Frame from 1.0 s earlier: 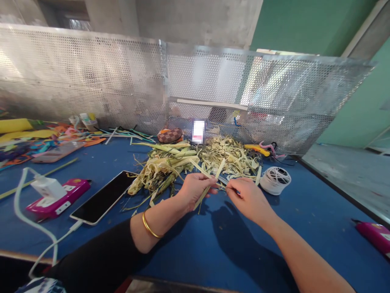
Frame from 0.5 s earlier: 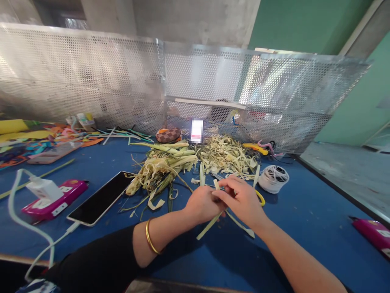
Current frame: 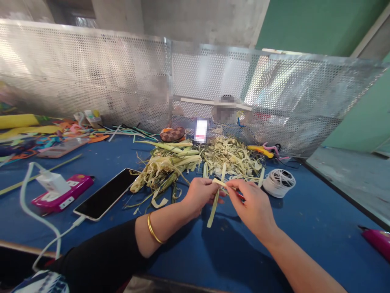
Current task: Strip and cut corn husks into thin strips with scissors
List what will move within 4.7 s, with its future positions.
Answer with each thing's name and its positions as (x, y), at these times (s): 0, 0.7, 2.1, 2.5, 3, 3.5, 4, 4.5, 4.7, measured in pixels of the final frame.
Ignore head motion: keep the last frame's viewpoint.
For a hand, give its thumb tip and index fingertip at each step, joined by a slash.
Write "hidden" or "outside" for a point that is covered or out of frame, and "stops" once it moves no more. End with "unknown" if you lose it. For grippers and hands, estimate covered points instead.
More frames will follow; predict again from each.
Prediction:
left hand: (220, 186)/(224, 191) (223, 184)/(223, 187) (229, 187)/(227, 187) (219, 178)/(214, 182) (229, 194)/(229, 196) (227, 189)/(224, 189) (222, 190)/(219, 185) (222, 190)/(217, 187) (223, 192)/(219, 189)
right hand: (230, 188)/(227, 188) (227, 190)/(224, 192) (227, 180)/(229, 191) (227, 188)/(219, 186) (231, 183)/(233, 192) (226, 186)/(230, 189) (229, 181)/(227, 185) (225, 191)/(227, 196) (226, 191)/(228, 196)

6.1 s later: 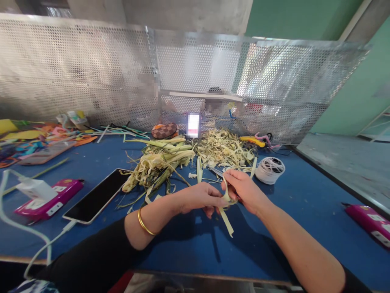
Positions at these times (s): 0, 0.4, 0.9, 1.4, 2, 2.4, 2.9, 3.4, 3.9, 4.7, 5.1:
crossed woven corn husk strips: (226, 198) (226, 208) (215, 182) (218, 184) (208, 173) (211, 176) (207, 175) (211, 176) (212, 182) (219, 194) (216, 186)
left hand: (232, 207)/(221, 212) (229, 214)/(220, 219) (222, 183)/(214, 194) (222, 187)/(216, 195) (216, 176)/(212, 178) (218, 174)/(215, 179) (215, 174)/(212, 175) (217, 175)/(212, 180) (221, 177)/(216, 189) (227, 193)/(225, 200) (222, 177)/(219, 191)
right hand: (221, 172)/(224, 186) (216, 180)/(219, 187) (226, 167)/(226, 171) (223, 171)/(227, 179) (213, 187)/(205, 184) (209, 190)/(211, 195) (210, 194)/(205, 188) (216, 182)/(219, 192) (226, 173)/(223, 175) (222, 172)/(224, 179) (220, 173)/(222, 181)

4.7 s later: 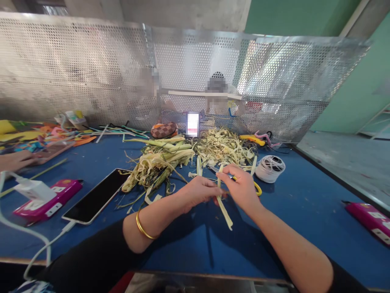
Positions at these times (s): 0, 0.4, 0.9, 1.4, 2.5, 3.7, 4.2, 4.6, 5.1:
crossed woven corn husk strips: (219, 193) (216, 185) (211, 176) (211, 175) (207, 169) (216, 183) (217, 183) (216, 182) (217, 192)
left hand: (227, 192)/(225, 199) (222, 176)/(219, 190) (219, 174)/(218, 178) (220, 175)/(217, 176) (212, 169)/(210, 168) (221, 183)/(218, 189) (222, 183)/(217, 190) (222, 176)/(217, 189) (223, 190)/(218, 200)
right hand: (221, 171)/(224, 178) (220, 172)/(221, 180) (235, 163)/(234, 168) (210, 181)/(213, 189) (215, 181)/(217, 188) (219, 173)/(220, 178) (222, 169)/(223, 174) (222, 168)/(220, 173) (219, 174)/(218, 174)

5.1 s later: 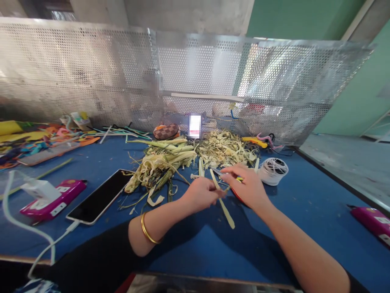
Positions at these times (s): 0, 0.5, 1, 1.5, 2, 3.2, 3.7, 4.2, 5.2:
crossed woven corn husk strips: (220, 194) (218, 188) (217, 181) (216, 178) (220, 179) (217, 179) (217, 177) (216, 178) (217, 186)
left hand: (226, 192)/(221, 202) (221, 186)/(218, 198) (217, 181)/(218, 188) (219, 174)/(218, 178) (210, 167)/(215, 177) (219, 174)/(220, 178) (217, 174)/(220, 177) (214, 173)/(222, 179) (222, 180)/(222, 191)
right hand: (222, 176)/(221, 176) (223, 178)/(223, 182) (225, 175)/(223, 177) (222, 178)/(222, 184) (226, 175)/(226, 182) (218, 181)/(216, 187) (222, 180)/(218, 185) (222, 183)/(222, 191) (224, 176)/(223, 178)

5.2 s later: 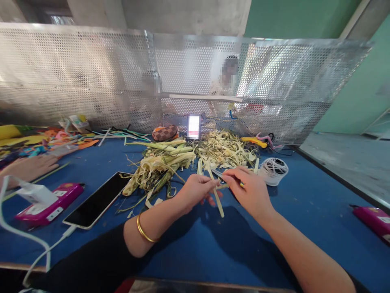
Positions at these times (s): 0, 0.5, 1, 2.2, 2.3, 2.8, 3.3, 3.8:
crossed woven corn husk strips: (216, 187) (217, 191) (213, 183) (216, 179) (216, 179) (209, 177) (213, 179) (219, 182)
left hand: (221, 182)/(221, 193) (223, 190)/(222, 203) (216, 185)/(220, 188) (218, 180)/(221, 177) (216, 179)/(220, 176) (213, 177)/(212, 174) (219, 182)/(218, 182) (227, 185)/(225, 184)
right hand: (223, 178)/(222, 180) (226, 175)/(225, 178) (221, 183)/(218, 187) (220, 180)/(221, 185) (222, 178)/(224, 183) (220, 180)/(219, 171) (221, 180)/(216, 182) (223, 176)/(227, 185)

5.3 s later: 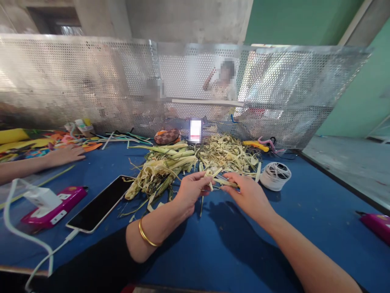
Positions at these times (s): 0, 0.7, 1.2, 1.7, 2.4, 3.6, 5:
crossed woven corn husk strips: (212, 177) (217, 185) (217, 187) (217, 187) (220, 192) (225, 202) (216, 184)
left hand: (215, 176)/(213, 179) (221, 188)/(214, 183) (220, 189)/(214, 185) (219, 190)/(215, 185) (222, 195)/(218, 190) (237, 208)/(231, 217) (223, 183)/(220, 189)
right hand: (224, 184)/(223, 176) (221, 183)/(223, 186) (222, 187)/(223, 191) (222, 188)/(222, 191) (218, 186)/(221, 188) (222, 181)/(225, 188) (216, 198)/(216, 204)

